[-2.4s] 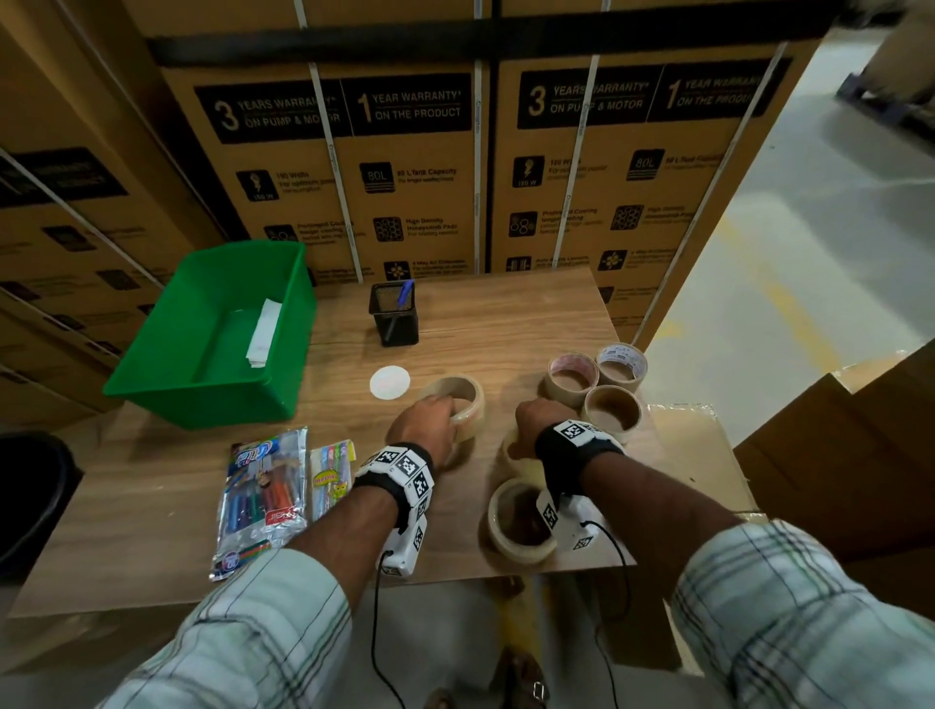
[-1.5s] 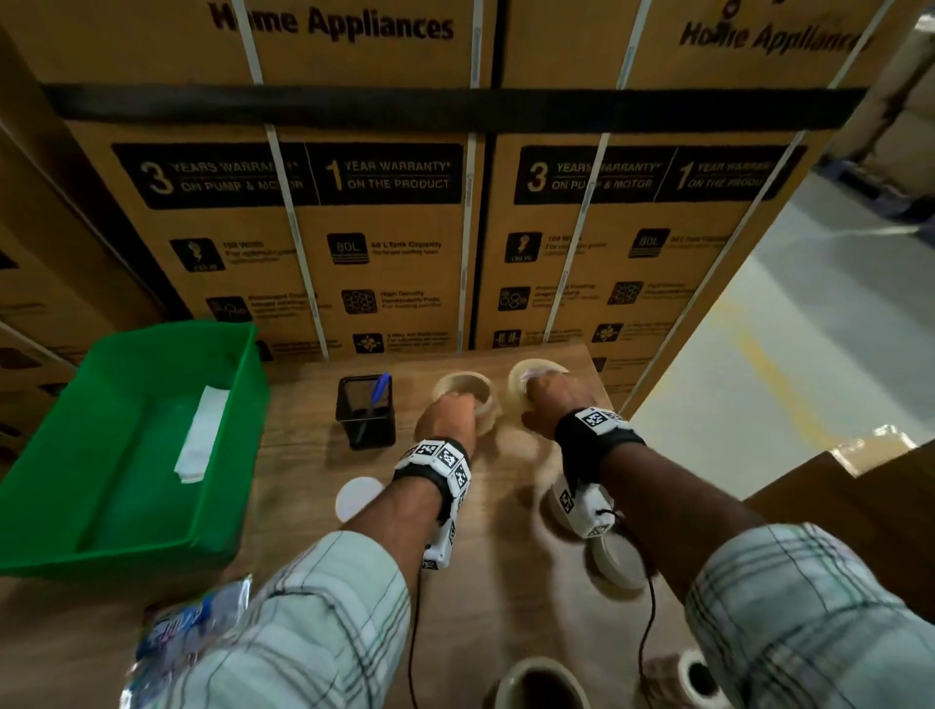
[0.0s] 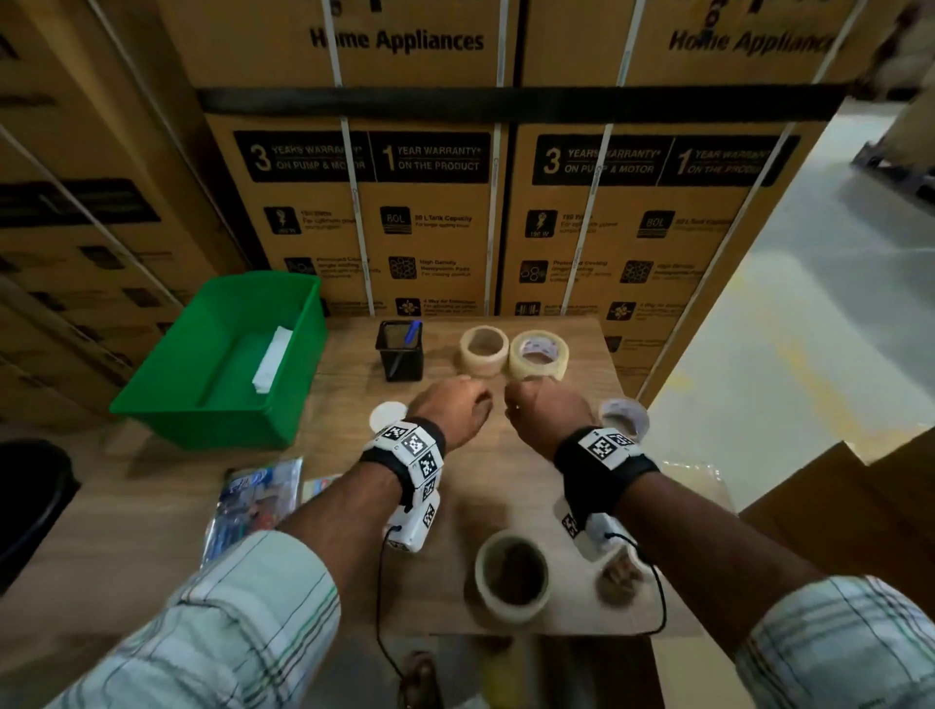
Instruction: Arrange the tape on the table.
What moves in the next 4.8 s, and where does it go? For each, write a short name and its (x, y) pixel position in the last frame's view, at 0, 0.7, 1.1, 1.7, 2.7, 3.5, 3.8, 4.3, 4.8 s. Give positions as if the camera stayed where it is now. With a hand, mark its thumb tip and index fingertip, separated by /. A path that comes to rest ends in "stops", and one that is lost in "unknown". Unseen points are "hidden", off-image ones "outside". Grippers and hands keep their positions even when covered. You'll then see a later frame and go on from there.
pale yellow tape roll: (513, 575) (508, 572) (510, 567) (493, 439) (503, 384) stops
left hand: (490, 398)/(489, 401) (481, 562)/(483, 559) (468, 565)/(475, 542) (461, 445)/(462, 438) (481, 367)/(496, 348) (478, 360)/(491, 342) (470, 371)/(479, 361) (457, 440)/(467, 429) (570, 534)/(582, 520)
right hand: (508, 406)/(512, 400) (501, 602)/(502, 574) (508, 616)/(500, 593) (499, 465)/(494, 453) (516, 367)/(521, 346) (517, 368)/(516, 340) (508, 366)/(507, 359) (501, 451)/(496, 449) (635, 568)/(630, 531)

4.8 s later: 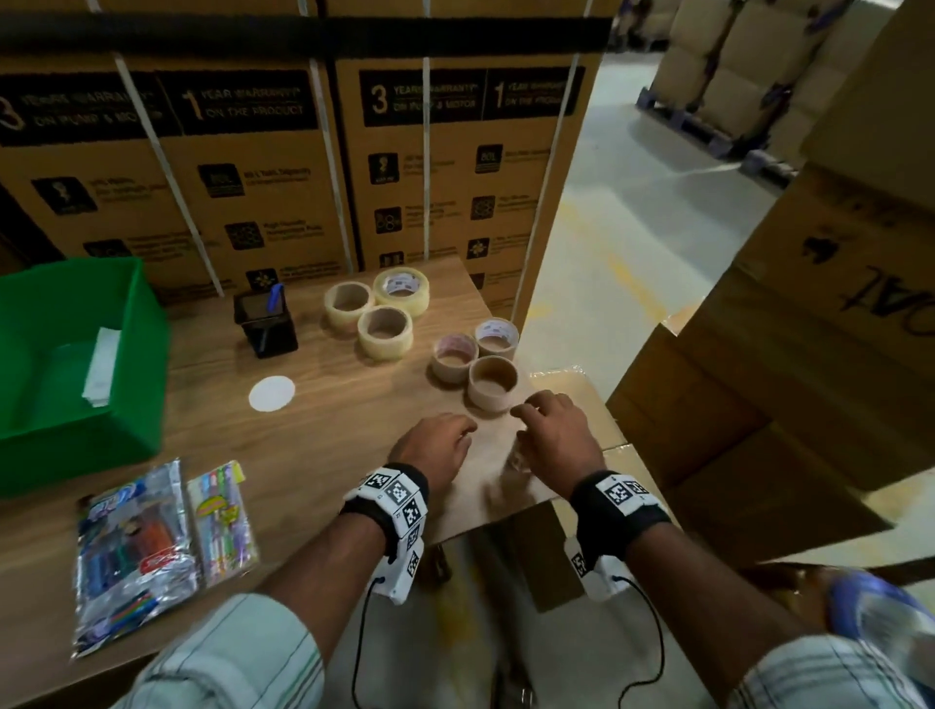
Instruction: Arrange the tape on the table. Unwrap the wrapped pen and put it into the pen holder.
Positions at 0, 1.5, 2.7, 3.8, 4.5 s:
small red-and-white printed roll: (520, 456) (467, 300) stops
left hand: (469, 433)/(477, 421) (433, 301)/(440, 301) (428, 291)/(431, 293) (243, 504)/(254, 496) (147, 547)/(166, 546)
right hand: (526, 443)/(516, 416) (473, 281)/(462, 262) (463, 289)/(458, 275) (319, 479)/(312, 464) (228, 536)/(227, 519)

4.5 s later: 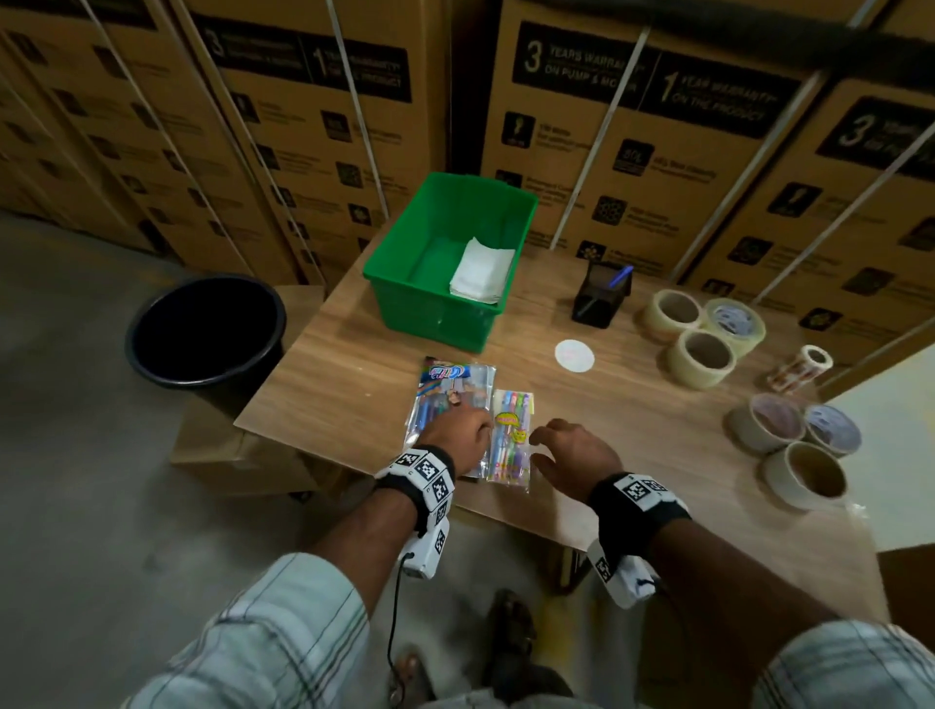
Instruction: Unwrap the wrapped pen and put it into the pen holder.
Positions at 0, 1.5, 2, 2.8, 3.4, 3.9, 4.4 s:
narrow pen packet with yellow header: (510, 437) (567, 355) (542, 270) (579, 255) (581, 223) (547, 221) (547, 219)
bunch of coloured pens: (508, 444) (568, 364) hidden hidden (629, 261) (627, 232) (675, 216)
left hand: (485, 427)/(489, 433) (534, 355)/(536, 362) (556, 252)/(577, 281) (577, 234)/(580, 246) (588, 201)/(595, 206) (547, 209)/(552, 215) (550, 202)/(552, 217)
right hand: (534, 457)/(531, 442) (565, 352)/(581, 339) (557, 298)/(544, 278) (645, 274)/(648, 274) (622, 260)/(625, 254) (651, 237)/(657, 233) (718, 238)/(722, 233)

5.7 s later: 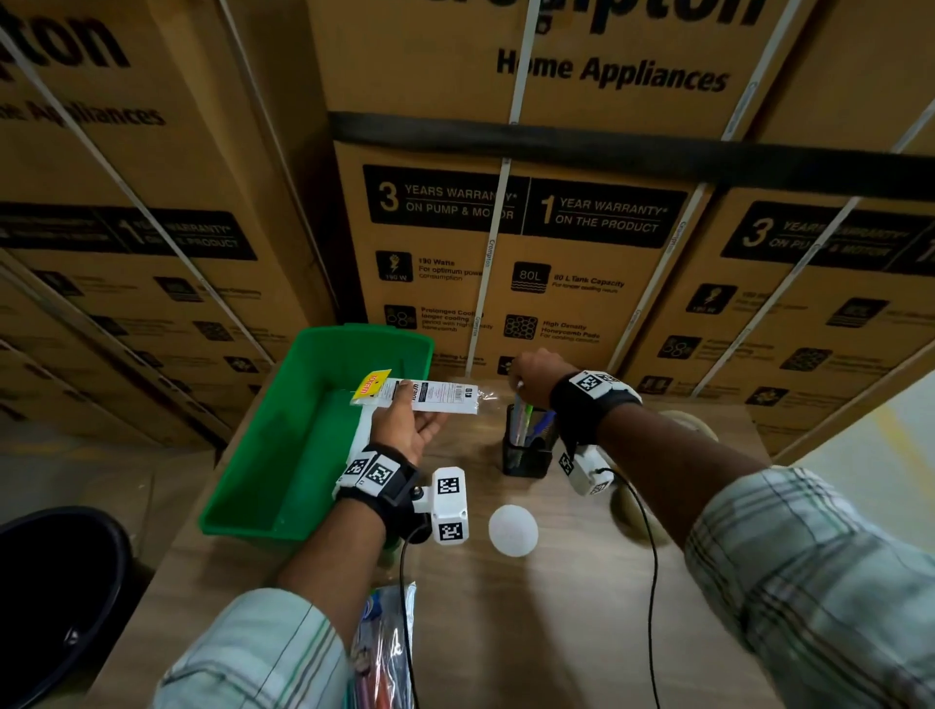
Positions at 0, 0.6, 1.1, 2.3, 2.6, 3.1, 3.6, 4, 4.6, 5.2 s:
narrow pen packet with yellow header: (421, 393) (422, 391) (422, 398) (507, 327) (506, 328) (456, 342) (433, 373) (428, 374) (423, 372) (604, 448)
purple pen: hidden hidden hidden hidden hidden (540, 373) (570, 375) (517, 407) stops
left hand: (413, 386)/(421, 392) (414, 381)/(423, 385) (416, 387)/(425, 393) (534, 305)/(539, 331) (525, 310)/(526, 323) (444, 318)/(459, 333) (411, 358)/(430, 366) (404, 359)/(423, 367) (400, 358)/(417, 366) (598, 423)/(609, 433)
right hand: (523, 383)/(517, 390) (530, 384)/(518, 374) (536, 387)/(524, 385) (548, 374)/(544, 384) (545, 390)/(534, 388) (570, 404)/(580, 405) (603, 354)/(589, 352) (532, 387)/(515, 388) (535, 401)/(518, 402) (658, 482)/(654, 475)

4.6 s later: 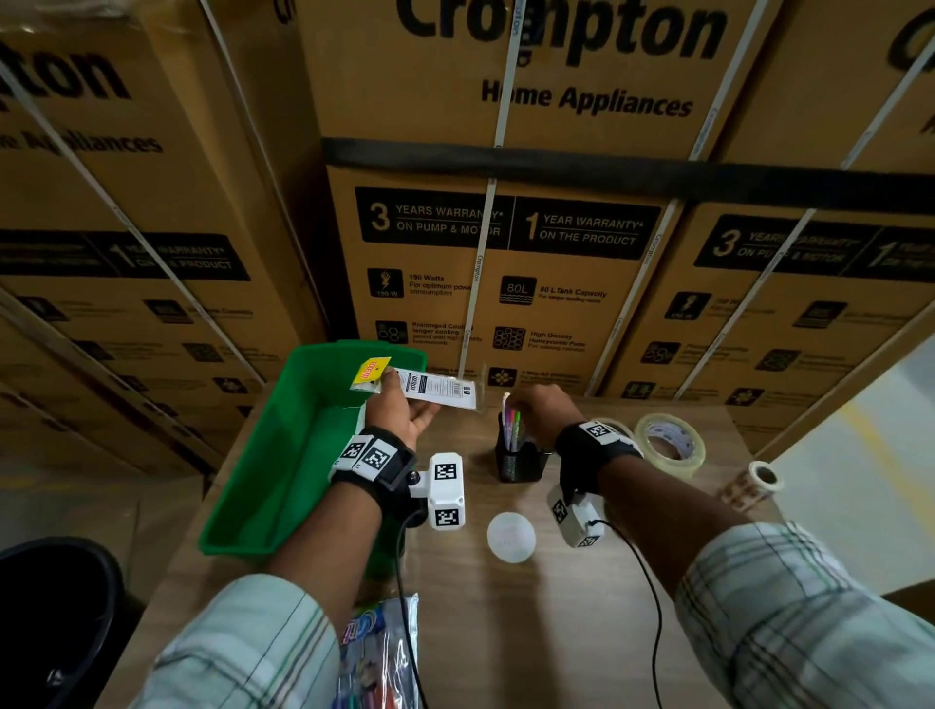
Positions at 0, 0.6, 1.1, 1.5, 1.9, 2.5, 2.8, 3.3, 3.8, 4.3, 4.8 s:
narrow pen packet with yellow header: (418, 384) (601, 452) (738, 574) (739, 633) (744, 646) (742, 660) (741, 669) stops
large shiny pen packet: (380, 655) (380, 655) (380, 655) (380, 655) (380, 655) (380, 655) (380, 655) (380, 655) (367, 704) outside outside
left hand: (396, 371)/(414, 378) (589, 425)/(601, 434) (701, 548)/(706, 548) (706, 645)/(719, 644) (730, 658)/(749, 662) (626, 617)/(642, 633) (475, 670)/(488, 682) outside outside outside (557, 695)/outside
right hand: (528, 408)/(511, 410) (649, 480)/(644, 474) (807, 637)/(816, 642) (797, 684)/(809, 689) (834, 699)/(832, 695) (706, 643)/(696, 638) (575, 685)/(568, 688) outside outside outside outside

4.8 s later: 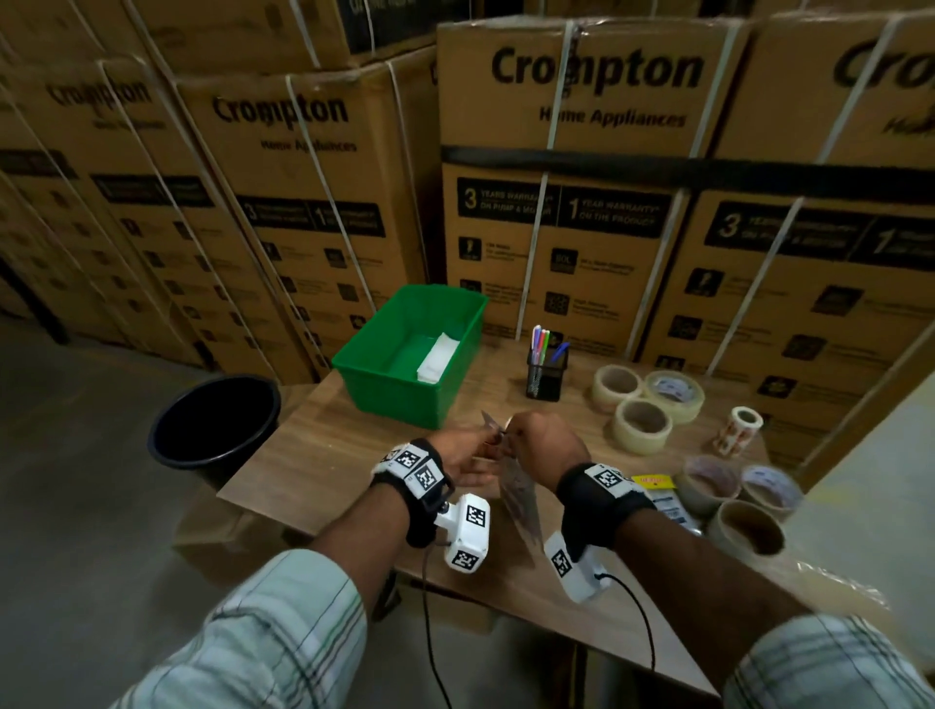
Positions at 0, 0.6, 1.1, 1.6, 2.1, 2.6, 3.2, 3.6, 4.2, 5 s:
large shiny pen packet: (516, 482) (516, 417) (509, 396) (509, 389) (512, 390) (519, 395) (531, 387) (532, 364) (555, 303) (525, 327)
left hand: (500, 424)/(505, 443) (510, 373)/(514, 377) (510, 356)/(511, 361) (513, 355)/(509, 360) (511, 365)/(514, 363) (518, 361)/(518, 356) (536, 350)/(535, 356) (527, 357)/(512, 356) (542, 315)/(499, 333) (525, 340)/(499, 333)
right hand: (516, 441)/(513, 446) (524, 384)/(521, 391) (509, 369)/(510, 374) (520, 359)/(518, 364) (528, 362)/(516, 359) (535, 370)/(532, 365) (546, 373)/(540, 372) (544, 325)/(549, 336) (578, 259)/(573, 272) (546, 295)/(545, 310)

